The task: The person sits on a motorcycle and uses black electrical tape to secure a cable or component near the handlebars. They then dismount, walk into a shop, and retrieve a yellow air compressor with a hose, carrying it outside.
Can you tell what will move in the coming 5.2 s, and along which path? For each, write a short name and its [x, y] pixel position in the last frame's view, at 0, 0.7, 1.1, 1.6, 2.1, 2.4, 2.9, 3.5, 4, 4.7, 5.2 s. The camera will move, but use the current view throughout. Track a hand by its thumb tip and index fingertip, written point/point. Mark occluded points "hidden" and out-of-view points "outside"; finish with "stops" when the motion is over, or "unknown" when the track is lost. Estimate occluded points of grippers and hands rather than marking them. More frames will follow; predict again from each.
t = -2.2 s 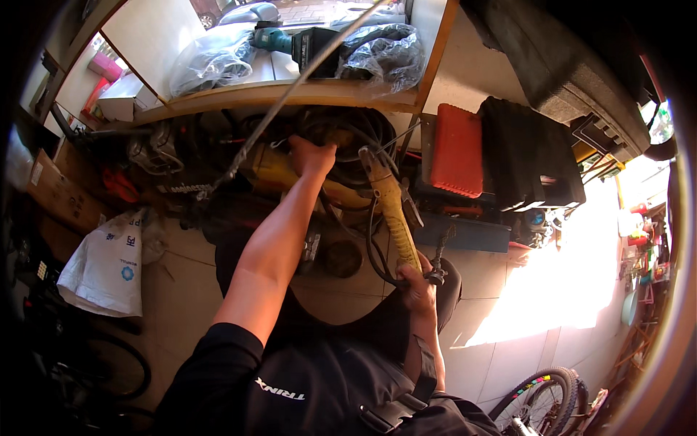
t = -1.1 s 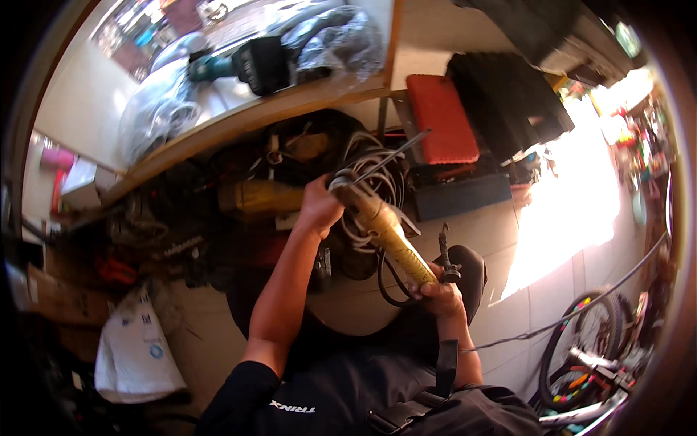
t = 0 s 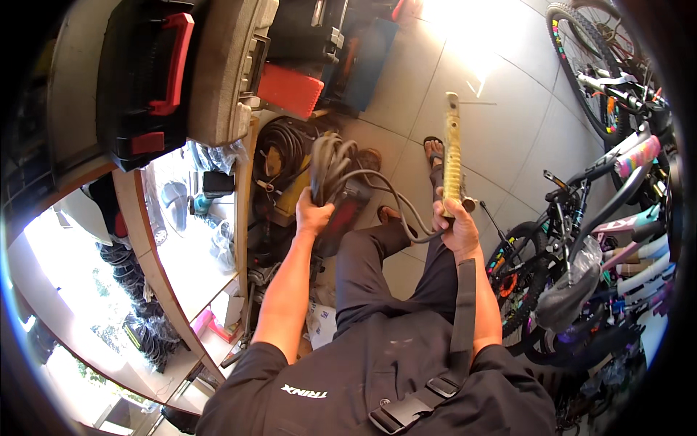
yellow welding electrode holder: [452, 155] [557, 102] [591, 6] hidden hidden hidden hidden hidden hidden hidden hidden
long dark welding cable: [335, 172] [360, 157] [365, 143] outside outside outside outside outside hidden hidden hidden
metal ground clamp: [466, 198] [580, 188] [635, 101] hidden hidden hidden hidden hidden hidden hidden hidden
left hand: [328, 202]/[323, 191] [329, 177]/[335, 149] [346, 134]/[330, 119] outside outside outside outside outside unknown
right hand: [452, 200]/[440, 190] [562, 219]/[532, 190] [630, 118]/[581, 90] unknown

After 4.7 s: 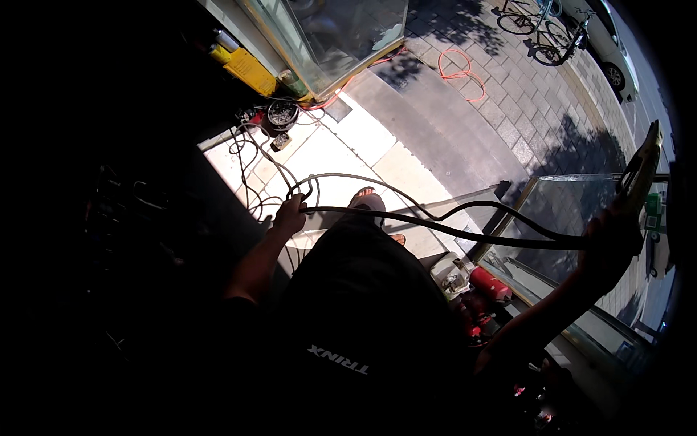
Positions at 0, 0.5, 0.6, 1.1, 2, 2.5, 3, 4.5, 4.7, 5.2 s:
yellow welding electrode holder: [636, 183] [654, 141] [646, 131] [607, 89] [508, 40] [452, 22] [441, 18] [488, 48] [493, 31] [550, 4]
long dark welding cable: [302, 196] [379, 147] [396, 134] [454, 105] [475, 57] [433, 33] [420, 33] [429, 40] [439, 28] [457, 5]
metal ground clamp: hidden hidden hidden hidden [531, 64] [508, 48] [489, 37] [435, 16] stops
left hand: [307, 208]/[306, 198] [420, 165]/[416, 156] [437, 156]/[437, 150] [511, 126]/[505, 106] [518, 49]/[506, 63] [470, 31]/[466, 33] [455, 28]/[451, 30] [483, 44]/[484, 48] [485, 28]/[486, 31] [550, 5]/[547, 6]
right hand: [626, 217]/[620, 192] [649, 168]/[640, 156] [643, 156]/[632, 146] [611, 106]/[599, 100] [523, 67]/[520, 72] [497, 42]/[494, 48] [480, 36]/[480, 43] [432, 19]/[437, 21] [434, 17]/[439, 20] [439, 23]/[443, 26]

